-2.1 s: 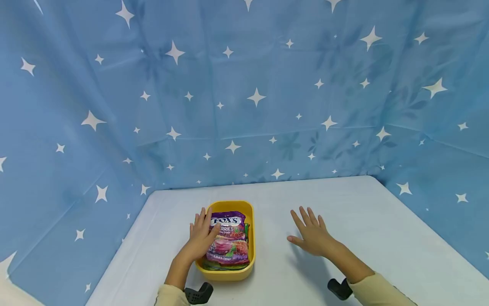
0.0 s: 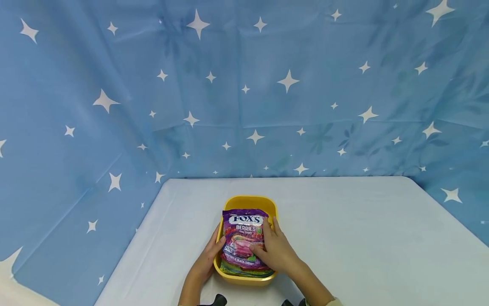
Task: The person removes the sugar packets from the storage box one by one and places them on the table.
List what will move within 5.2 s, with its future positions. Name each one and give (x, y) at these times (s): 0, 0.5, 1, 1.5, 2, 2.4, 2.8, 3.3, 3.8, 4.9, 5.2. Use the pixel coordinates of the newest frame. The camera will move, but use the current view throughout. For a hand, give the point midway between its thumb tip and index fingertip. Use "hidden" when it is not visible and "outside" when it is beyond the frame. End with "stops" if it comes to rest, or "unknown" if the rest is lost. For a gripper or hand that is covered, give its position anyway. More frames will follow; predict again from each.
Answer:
purple Fox's Berries candy packet: (245, 240) (241, 241) (238, 238) (237, 236) (245, 230) (267, 216) (297, 213) (305, 221) (299, 227) (300, 229) (301, 231)
right hand: (261, 233) (252, 238) (244, 236) (248, 230) (259, 224) (282, 210) (313, 205) (319, 214) (311, 220) (315, 225) (317, 228)

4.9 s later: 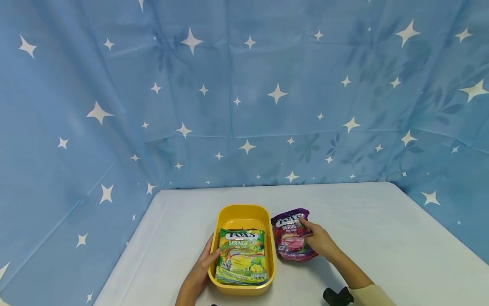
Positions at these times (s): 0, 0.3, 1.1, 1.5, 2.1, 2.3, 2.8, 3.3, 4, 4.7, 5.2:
right hand: (307, 230) (308, 232) (310, 238) (309, 238) (305, 231) (285, 221) (260, 231) (260, 241) (254, 246) (257, 245) (258, 243)

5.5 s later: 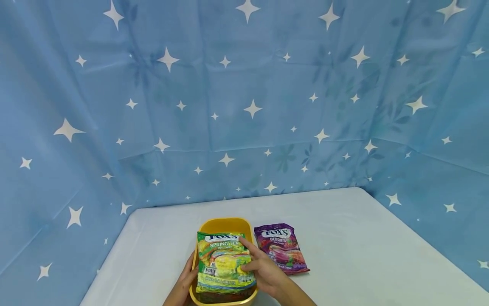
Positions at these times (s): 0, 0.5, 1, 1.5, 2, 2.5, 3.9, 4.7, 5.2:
green Fox's Spring Tea candy packet: (225, 263) (267, 232) (311, 223) (327, 227) (325, 234) (324, 239) (326, 245) (323, 245) (328, 243)
right hand: (243, 251) (285, 224) (330, 213) (344, 216) (341, 221) (338, 225) (341, 237) (343, 241) unknown

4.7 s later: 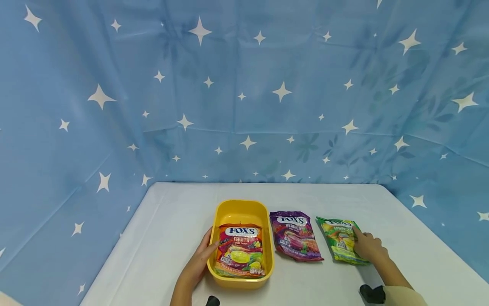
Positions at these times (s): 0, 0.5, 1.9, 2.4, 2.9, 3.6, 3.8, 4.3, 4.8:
red Fox's Fruits candy packet: (240, 251) (240, 251) (240, 250) (239, 244) (240, 243) (313, 269) (342, 293) (345, 300) (344, 302)

